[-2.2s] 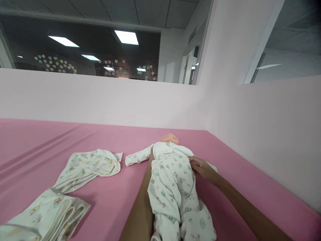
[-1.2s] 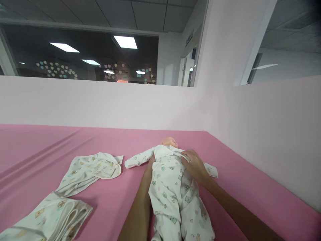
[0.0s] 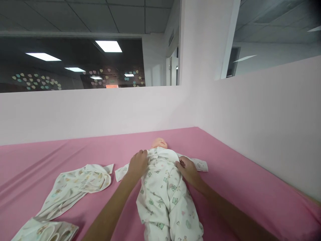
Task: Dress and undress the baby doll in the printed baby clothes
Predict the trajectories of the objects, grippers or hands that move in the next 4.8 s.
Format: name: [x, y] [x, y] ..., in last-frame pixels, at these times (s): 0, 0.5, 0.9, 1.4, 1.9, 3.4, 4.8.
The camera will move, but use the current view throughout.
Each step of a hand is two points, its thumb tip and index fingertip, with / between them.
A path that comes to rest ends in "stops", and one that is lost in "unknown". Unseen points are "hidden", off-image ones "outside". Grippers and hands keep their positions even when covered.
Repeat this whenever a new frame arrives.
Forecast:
left hand: [143, 160]/[147, 160] [141, 168]/[143, 167] [135, 187]/[140, 180] [146, 165]/[141, 172] [148, 177]/[146, 183] [149, 174]/[149, 181] [159, 183]/[162, 189]
right hand: [177, 162]/[180, 166] [183, 165]/[182, 166] [188, 173]/[190, 177] [181, 166]/[180, 165] [180, 174]/[177, 175] [154, 171]/[150, 171] [170, 172]/[172, 181]

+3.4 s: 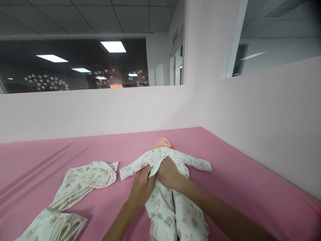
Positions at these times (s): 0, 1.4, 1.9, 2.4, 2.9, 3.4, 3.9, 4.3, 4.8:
printed baby shirt: [165, 156] [167, 159] [167, 164] [168, 164] [168, 164] [167, 167] stops
left hand: [153, 172]/[153, 179] [163, 181]/[165, 186] [158, 160]/[161, 157] [164, 148]/[164, 146] [161, 148]/[160, 151] [160, 147]/[159, 149] [162, 153]/[165, 152] [160, 149]/[156, 151] [157, 151]/[151, 153]
right hand: [158, 169]/[154, 169] [173, 171]/[175, 179] [163, 148]/[163, 147] [171, 146]/[170, 148] [168, 147]/[170, 150] [166, 153]/[165, 154] [169, 149]/[169, 152] [170, 149]/[172, 150] [169, 159]/[168, 159]

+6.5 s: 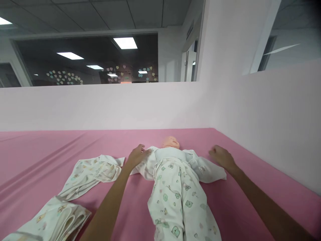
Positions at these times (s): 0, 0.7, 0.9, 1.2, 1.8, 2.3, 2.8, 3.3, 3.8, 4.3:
printed baby shirt: [192, 161] [146, 169] [143, 171] [144, 173] [145, 173] [144, 172] [144, 176] [201, 166] [204, 160] [205, 164]
left hand: [148, 151]/[145, 149] [142, 154]/[140, 157] [137, 159]/[135, 163] [137, 159]/[135, 164] [136, 160]/[135, 165] [137, 159]/[133, 166] [134, 155]/[136, 158] [173, 143]/[174, 144] [187, 157]/[188, 160] [190, 157]/[195, 156]
right hand: [211, 153]/[212, 156] [155, 164]/[148, 154] unknown

